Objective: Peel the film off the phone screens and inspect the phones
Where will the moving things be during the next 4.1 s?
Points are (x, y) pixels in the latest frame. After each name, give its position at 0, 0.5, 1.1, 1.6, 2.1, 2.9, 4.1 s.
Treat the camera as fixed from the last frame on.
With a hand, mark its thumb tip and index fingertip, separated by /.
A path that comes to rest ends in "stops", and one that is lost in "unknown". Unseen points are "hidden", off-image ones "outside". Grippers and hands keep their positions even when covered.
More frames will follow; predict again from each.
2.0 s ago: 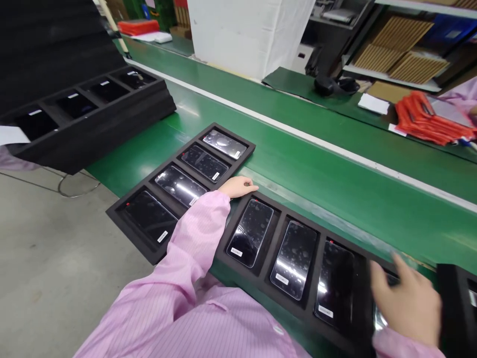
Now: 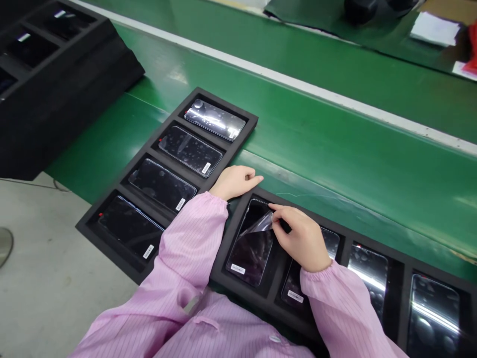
left hand: (264, 177)/(245, 184) (264, 178)/(246, 185) (264, 178)/(247, 185) (264, 180)/(260, 177) (260, 222)/(275, 190) (254, 219)/(273, 200) (251, 192)/(269, 174)
right hand: (277, 219)/(274, 224) (290, 228)/(289, 236) (253, 259)/(236, 249) (279, 219)/(269, 218) (275, 231)/(264, 212) (263, 227)/(253, 214) (290, 234)/(285, 241)

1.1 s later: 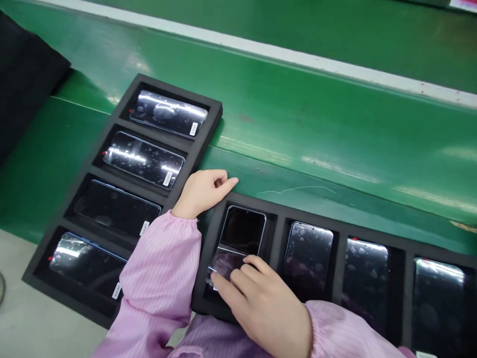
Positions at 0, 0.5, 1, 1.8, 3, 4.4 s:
left hand: (237, 179)/(218, 191) (236, 183)/(233, 177) (231, 244)/(250, 194) (230, 232)/(251, 205) (220, 202)/(242, 174) (221, 199)/(240, 185)
right hand: (228, 290)/(211, 275) (257, 232)/(243, 234) (253, 248)/(237, 227) (239, 244)/(226, 229) (273, 246)/(266, 259) (291, 246)/(280, 225)

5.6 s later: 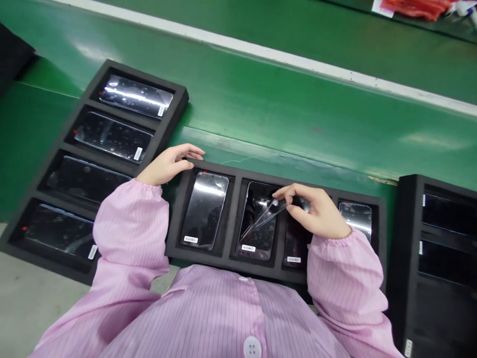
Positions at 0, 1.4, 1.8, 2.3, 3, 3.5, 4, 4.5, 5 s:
left hand: (193, 166)/(204, 155) (194, 168)/(204, 157) (194, 169)/(204, 157) (199, 180)/(206, 160) (199, 163)/(200, 153) stops
right hand: (288, 207)/(290, 207) (257, 219)/(244, 225) (255, 213)/(243, 203) (265, 217)/(260, 182) (292, 203)/(297, 193) (290, 202)/(287, 194) (316, 208)/(315, 213) (324, 210)/(324, 215) (319, 206)/(320, 211)

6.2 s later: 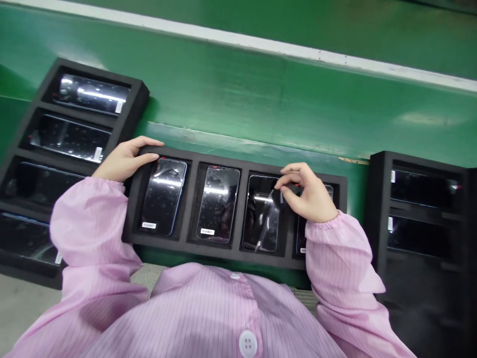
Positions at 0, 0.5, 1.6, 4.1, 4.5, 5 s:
left hand: (160, 156)/(162, 145) (161, 157)/(160, 146) (154, 151)/(154, 140) unknown
right hand: (281, 189)/(281, 175) (267, 189)/(265, 185) (321, 191)/(315, 188) (338, 206)/(336, 202) (335, 210)/(330, 200) (307, 204)/(298, 200)

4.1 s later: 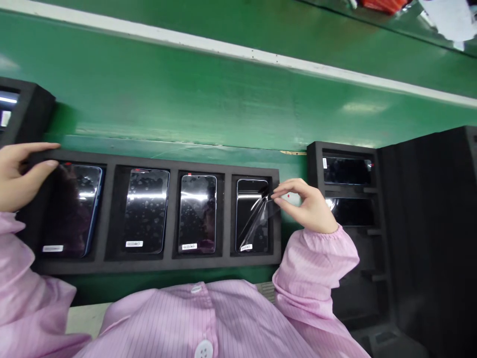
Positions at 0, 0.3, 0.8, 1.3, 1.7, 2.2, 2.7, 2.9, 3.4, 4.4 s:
blue smartphone with labelled back: (73, 210) (73, 210) (73, 210) (73, 210) (68, 211) (18, 217) (57, 221) stops
blue smartphone with red-tabbed screen film: (252, 215) (252, 215) (252, 215) (252, 215) (249, 218) (276, 224) (237, 225) (232, 234) (212, 245) (211, 250)
right hand: (276, 197)/(274, 194) (270, 202)/(266, 193) (252, 199)/(241, 197) (255, 204)/(254, 184) (240, 220)/(250, 191) (277, 222)/(285, 198) (238, 235)/(255, 200) (227, 238)/(249, 205) (244, 220)/(247, 195) (243, 199)/(260, 163)

